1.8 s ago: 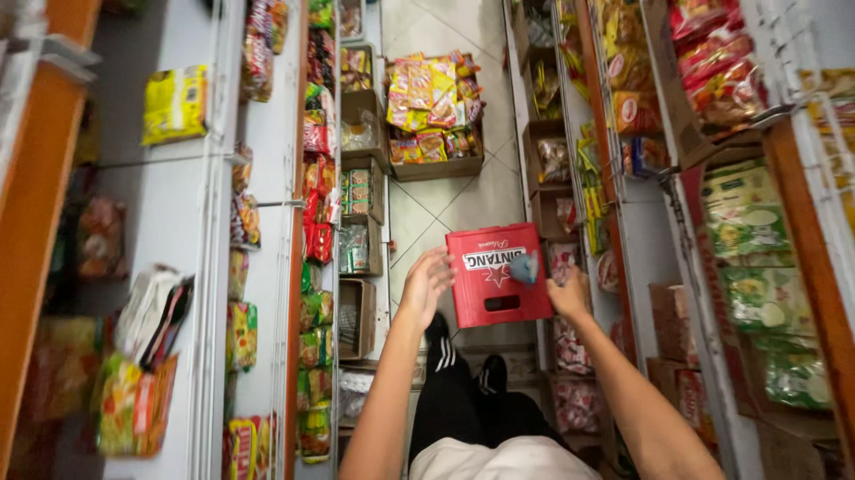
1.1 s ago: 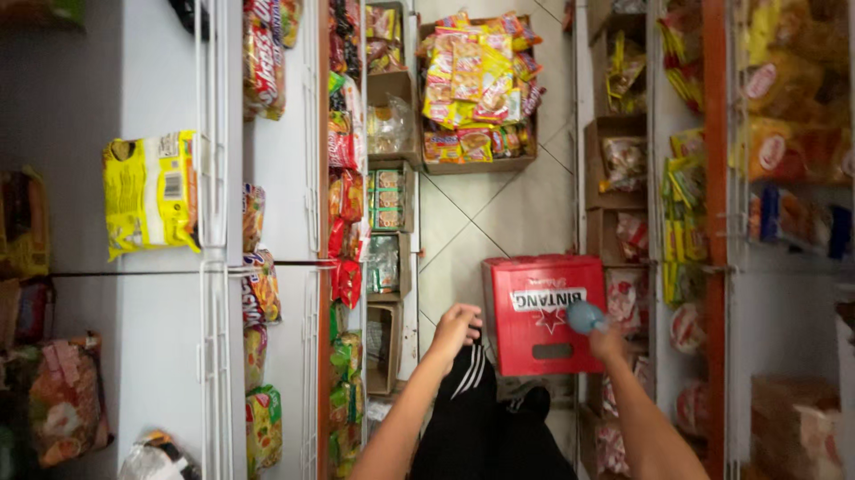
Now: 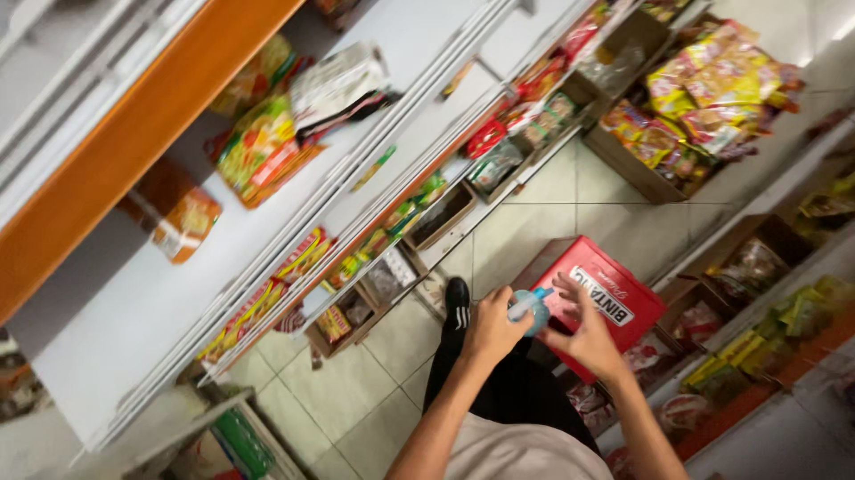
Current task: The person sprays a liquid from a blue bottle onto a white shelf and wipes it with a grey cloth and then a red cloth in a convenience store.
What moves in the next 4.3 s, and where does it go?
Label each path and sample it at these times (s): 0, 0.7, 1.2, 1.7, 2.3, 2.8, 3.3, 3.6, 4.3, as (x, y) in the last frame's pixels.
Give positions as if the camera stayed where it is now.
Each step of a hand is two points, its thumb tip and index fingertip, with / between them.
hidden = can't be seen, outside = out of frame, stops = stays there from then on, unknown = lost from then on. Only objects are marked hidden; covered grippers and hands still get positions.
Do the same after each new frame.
blue spray bottle: (529, 311) (526, 272) (511, 276) (512, 267) (522, 279) (554, 328) (495, 298) (433, 337) (389, 366)
grey checked cloth: (430, 224) (430, 224) (430, 224) (445, 244) (454, 233) (465, 333) (218, 330) (223, 301) (229, 304)
small open cardboard box: (441, 217) (441, 217) (461, 222) (460, 230) stops
left hand: (530, 310)/(515, 299) (478, 265)/(466, 255) (471, 271)/(462, 261) (468, 258)/(466, 249) (454, 250)/(450, 246) (430, 342)/(440, 315) (240, 383)/(202, 354) (268, 319)/(243, 297) (403, 367)/(371, 335)
right hand: (537, 334)/(558, 279) (510, 277)/(532, 257) (498, 286)/(514, 265) (499, 273)/(515, 255) (510, 284)/(528, 266) (543, 337)/(559, 310) (484, 313)/(496, 274) (421, 355)/(429, 307) (394, 397)/(385, 337)

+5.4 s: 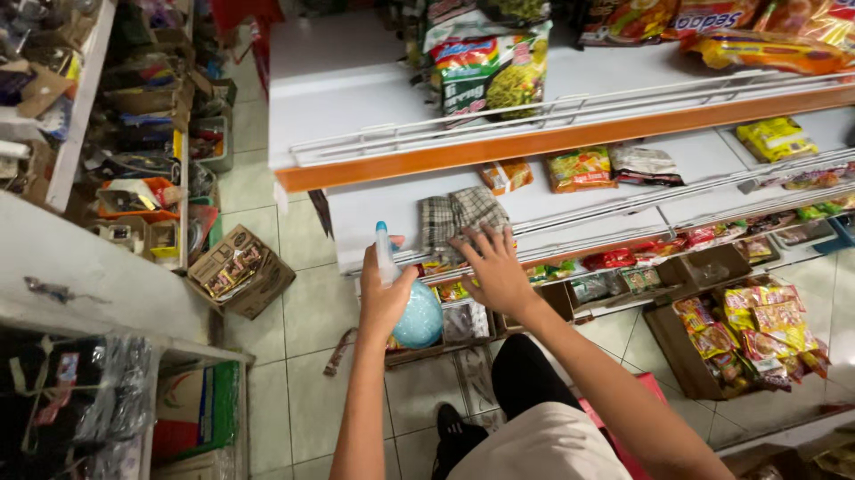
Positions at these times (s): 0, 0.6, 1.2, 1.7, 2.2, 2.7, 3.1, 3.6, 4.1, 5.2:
blue spray bottle: (413, 309) (409, 345) (425, 360) (423, 322) (429, 332) (421, 309) (418, 303) (413, 304) (403, 298) (401, 375)
grey checked cloth: (461, 220) (461, 220) (506, 229) (557, 225) (546, 229) (530, 235) (532, 236) (531, 241) (526, 240) (416, 233)
left hand: (412, 267)/(398, 243) (415, 308)/(409, 274) (425, 320)/(416, 290) (428, 268)/(428, 265) (430, 278)/(432, 268) (436, 250)/(435, 254) (435, 250)/(437, 248) (432, 252)/(435, 249) (424, 248)/(422, 241) (402, 323)/(400, 300)
right hand: (464, 280)/(453, 240) (460, 291)/(460, 258) (533, 229)/(543, 207) (584, 224)/(591, 204) (574, 229)/(579, 209) (556, 232)/(564, 212) (558, 236)/(568, 217) (559, 238)/(566, 218) (553, 240)/(559, 219) (418, 259)/(398, 226)

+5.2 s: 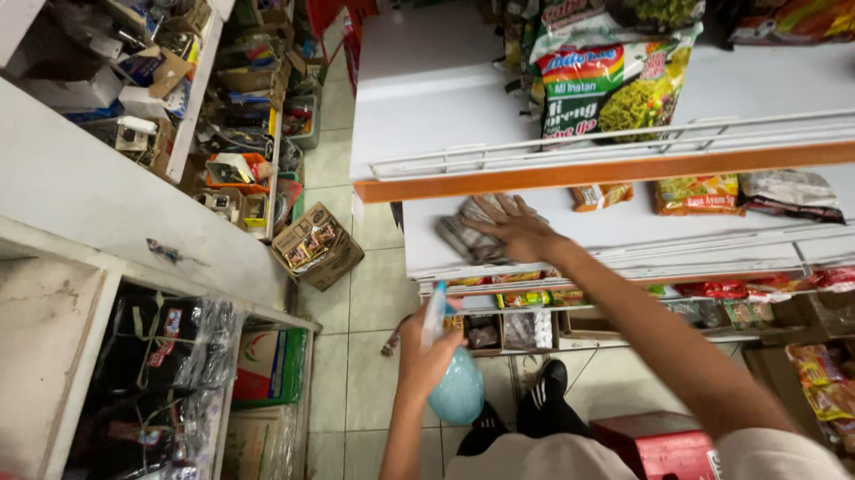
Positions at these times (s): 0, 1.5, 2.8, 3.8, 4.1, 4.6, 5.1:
blue spray bottle: (453, 381) (449, 384) (459, 321) (453, 338) (431, 348) (460, 351) (488, 359)
grey checked cloth: (484, 229) (463, 234) (527, 227) (444, 226) (563, 224) (449, 225) (539, 225)
left hand: (459, 329)/(459, 305) (452, 339)/(454, 311) (457, 278)/(458, 249) (448, 291)/(451, 264) (427, 307)/(431, 278) (458, 315)/(466, 283) (492, 319)/(501, 290)
right hand: (483, 258)/(465, 222) (465, 259)/(437, 249) (524, 246)/(526, 208) (443, 251)/(429, 235) (568, 235)/(549, 222) (459, 245)/(439, 228) (527, 236)/(520, 218)

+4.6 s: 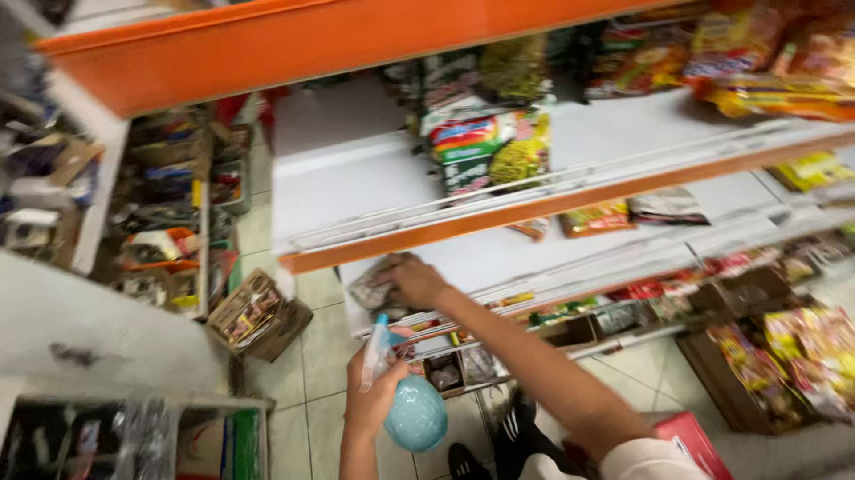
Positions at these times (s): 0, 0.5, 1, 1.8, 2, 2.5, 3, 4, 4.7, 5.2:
blue spray bottle: (412, 408) (440, 410) (507, 392) (524, 393) (526, 380) (556, 373) (591, 353) (587, 401) (588, 410) (579, 395)
grey checked cloth: (381, 284) (462, 270) (469, 274) (494, 267) (509, 258) stops
orange noodle packet: (530, 228) (530, 228) (530, 228) (530, 228) (534, 226) (544, 222) (676, 247) (575, 298) (582, 309) (608, 293)
orange noodle packet: (596, 219) (596, 219) (596, 219) (596, 219) (596, 219) (596, 219) (596, 219) (568, 226) (519, 206) hidden
left hand: (404, 371)/(406, 337) (437, 368)/(441, 337) (497, 350)/(493, 317) (514, 357)/(499, 325) (520, 346)/(507, 310) (556, 336)/(553, 299) (603, 326)/(619, 292) (572, 367)/(547, 310) (572, 379)/(554, 314) (572, 353)/(557, 299)
right hand: (396, 299)/(374, 285) (459, 279)/(449, 263) (469, 283)/(445, 277) (495, 270)/(477, 257) (519, 244)/(514, 217) (541, 235)/(543, 199) (712, 247)/(687, 238) (583, 245)/(573, 213) (531, 195)/(530, 173) (636, 278)/(603, 244)

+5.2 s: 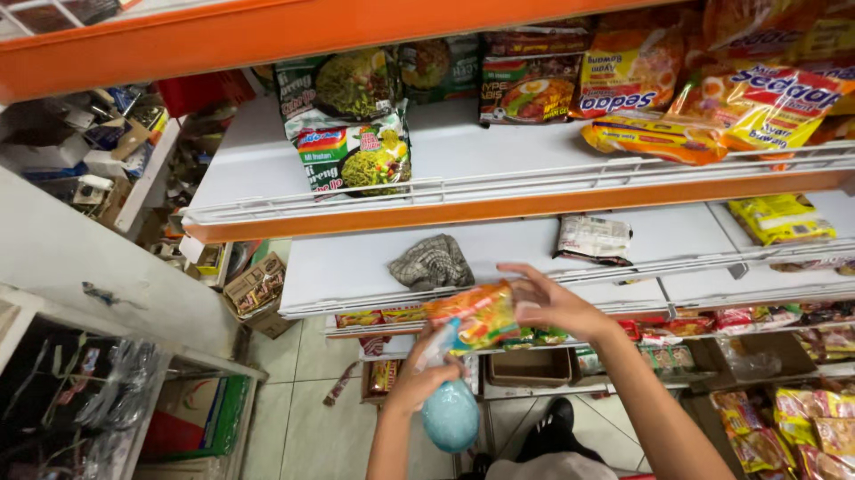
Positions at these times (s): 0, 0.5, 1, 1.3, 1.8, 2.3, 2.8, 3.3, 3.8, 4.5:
blue spray bottle: (449, 409) (461, 390) (453, 412) (451, 415) (484, 397) (479, 406) (545, 391) (641, 362) (605, 369) (440, 405)
grey checked cloth: (432, 264) (432, 264) (432, 264) (432, 264) (432, 264) (432, 264) (432, 264) (432, 264) (432, 264) (414, 267)
orange noodle packet: (474, 316) (505, 237) (467, 230) (472, 230) (480, 231) stops
white and black noodle packet: (594, 240) (594, 240) (594, 240) (594, 240) (588, 245) (648, 232) (666, 234) hidden hidden hidden
left hand: (454, 370)/(457, 317) (460, 357)/(454, 300) (451, 380)/(452, 331) (454, 382)/(457, 338) (498, 365)/(510, 324) (490, 374)/(502, 337) (560, 356)/(572, 316) (655, 326)/(665, 285) (618, 335)/(628, 299) (438, 364)/(428, 325)
right hand: (512, 308)/(499, 272) (520, 236)/(526, 214) (480, 236)/(484, 219) (476, 241)/(474, 223) (594, 273)/(594, 233) (671, 222)/(687, 216) (662, 236)/(669, 218) (648, 228)/(645, 205) (678, 203)/(684, 191) (409, 287)/(401, 268)

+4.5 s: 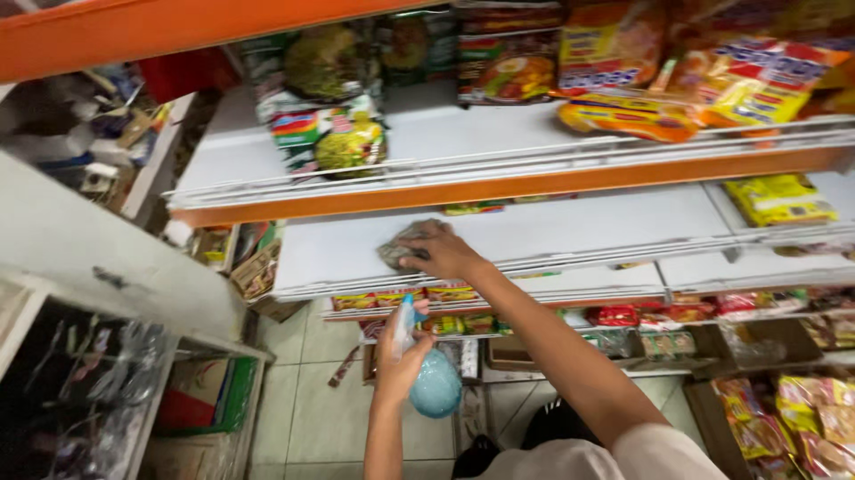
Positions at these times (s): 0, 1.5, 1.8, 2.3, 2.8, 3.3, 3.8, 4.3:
blue spray bottle: (433, 379) (412, 399) (416, 407) (421, 405) (431, 411) (442, 366) (549, 288) (520, 294)
grey checked cloth: (412, 245) (526, 237) (383, 241) (499, 241) (325, 252) (629, 345) (710, 404) (719, 412)
left hand: (432, 340)/(422, 301) (415, 364)/(419, 334) (417, 371)/(419, 341) (426, 368)/(430, 339) (435, 376)/(435, 344) (468, 328)/(479, 308) (599, 259)/(593, 254) (565, 266)/(583, 240)
right hand: (406, 265)/(398, 246) (535, 245)/(520, 234) (386, 257)/(384, 253) (504, 252)/(483, 248) (340, 270)/(311, 260) (644, 343)/(643, 317) (733, 399)/(740, 381) (739, 404)/(745, 384)

